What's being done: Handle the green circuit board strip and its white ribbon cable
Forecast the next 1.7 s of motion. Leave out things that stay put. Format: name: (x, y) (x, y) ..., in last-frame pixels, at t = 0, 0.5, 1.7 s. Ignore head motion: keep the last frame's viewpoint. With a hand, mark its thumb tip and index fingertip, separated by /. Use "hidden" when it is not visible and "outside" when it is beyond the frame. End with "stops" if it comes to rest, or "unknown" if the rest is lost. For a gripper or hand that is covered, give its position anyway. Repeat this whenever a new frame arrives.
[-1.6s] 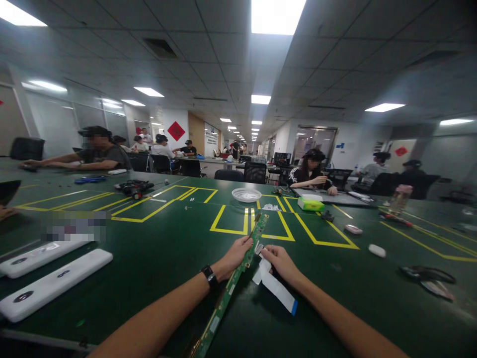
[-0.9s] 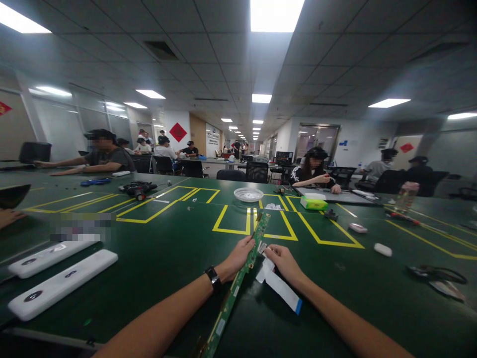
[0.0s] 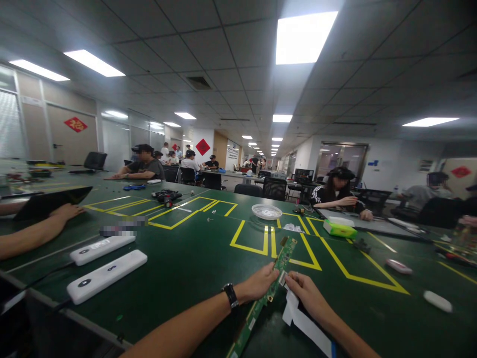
green circuit board strip: (259, 304) (266, 303) (268, 299)
left hand: (282, 268)/(289, 270) (284, 272)/(289, 276) (275, 263)/(274, 279)

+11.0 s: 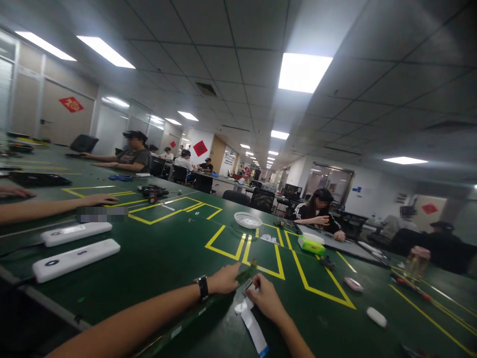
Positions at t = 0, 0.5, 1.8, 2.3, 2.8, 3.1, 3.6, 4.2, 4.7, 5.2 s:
green circuit board strip: (212, 300) (218, 289) (202, 301) (203, 299) (202, 299) (202, 300) (203, 302) (216, 291) (212, 295) (213, 291)
white ribbon cable: (250, 321) (257, 313) (239, 312) (238, 311) (238, 311) (238, 311) (243, 315) (244, 311) (248, 306) (247, 304)
left hand: (240, 286)/(246, 274) (237, 259)/(236, 266) (232, 260)/(234, 261) (232, 262)/(234, 262) (231, 262)/(234, 261) (231, 262)/(235, 262) (231, 268)/(235, 270) (229, 255)/(231, 270) (223, 255)/(226, 256) (217, 259)/(219, 261)
right hand: (252, 291)/(254, 289) (249, 279)/(250, 287) (231, 271)/(234, 282) (231, 271)/(233, 282) (232, 271)/(232, 282) (232, 271)/(231, 281) (230, 274)/(233, 286) (235, 271)/(234, 283) (241, 276)/(239, 279) (243, 279)/(240, 281)

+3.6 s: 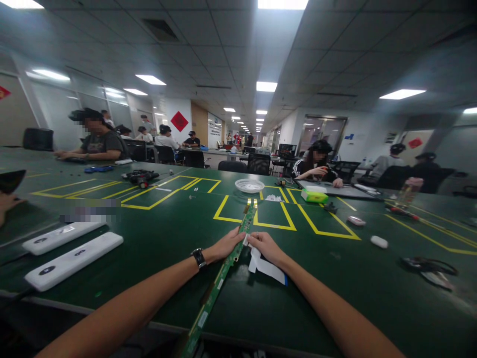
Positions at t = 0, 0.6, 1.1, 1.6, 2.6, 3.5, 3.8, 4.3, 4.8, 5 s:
green circuit board strip: (226, 266) (236, 254) (233, 258) (232, 254) (219, 255) (226, 250) (225, 252) (221, 263) stops
white ribbon cable: (267, 268) (266, 264) (269, 260) (268, 258) (260, 260) (269, 260) (268, 263) (258, 268) (259, 267) (263, 266)
left hand: (247, 232)/(251, 232) (241, 221)/(246, 233) (235, 222)/(238, 222) (229, 227)/(232, 228) (231, 227)/(233, 230) (249, 235)/(251, 227) (242, 225)/(243, 224) (244, 228)/(247, 227) (245, 228)/(247, 228) (246, 230)/(249, 231)
right hand: (246, 238)/(252, 246) (251, 234)/(252, 243) (257, 237)/(256, 240) (259, 238)/(256, 241) (255, 243)/(248, 245) (259, 239)/(260, 236) (251, 235)/(254, 241) (247, 236)/(251, 243) stops

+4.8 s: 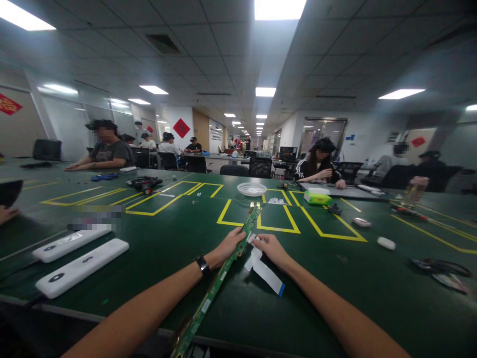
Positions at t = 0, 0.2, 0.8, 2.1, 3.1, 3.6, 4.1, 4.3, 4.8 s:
green circuit board strip: (226, 267) (226, 269) (237, 266) (243, 265) (240, 265) (236, 264) (245, 252) (237, 266) (233, 262)
white ribbon cable: (264, 271) (268, 271) (274, 271) (272, 259) (268, 265) (267, 264) (278, 255) (270, 262) (268, 262)
left hand: (249, 232)/(251, 232) (250, 234)/(252, 235) (251, 240)/(256, 240) (238, 234)/(242, 230) stops
right hand: (252, 240)/(256, 248) (252, 241)/(255, 248) (254, 241)/(256, 249) (266, 241)/(264, 244) (259, 247)/(256, 248) (257, 245)/(255, 247) (272, 237)/(270, 240) (261, 243)/(258, 245) (260, 244)/(258, 246)

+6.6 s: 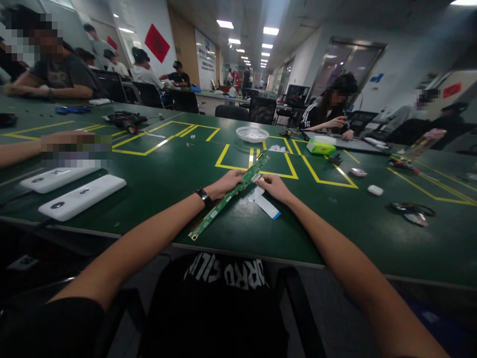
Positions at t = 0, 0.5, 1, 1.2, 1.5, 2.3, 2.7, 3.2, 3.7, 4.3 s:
green circuit board strip: (231, 196) (229, 196) (229, 198) (229, 199) (230, 198) (231, 199) (226, 206) (234, 202) (235, 203) (249, 185)
white ribbon cable: (265, 204) (266, 203) (259, 207) (261, 206) (261, 207) (263, 204) (269, 207) (270, 206) (271, 204) (277, 195)
left hand: (244, 182)/(250, 174) (246, 171)/(245, 177) (248, 171)/(249, 177) (248, 172)/(250, 176) (248, 172)/(250, 174) (251, 172)/(253, 174) (252, 178)/(255, 182) (253, 178)/(259, 179) (247, 173)/(248, 172) (248, 179)/(243, 159)
right hand: (257, 181)/(259, 186) (253, 181)/(254, 187) (252, 183)/(250, 186) (251, 182)/(252, 187) (250, 183)/(254, 189) (253, 179)/(255, 186) (253, 182)/(256, 189) (255, 180)/(256, 189) (259, 179)/(261, 188) (270, 180)/(269, 181)

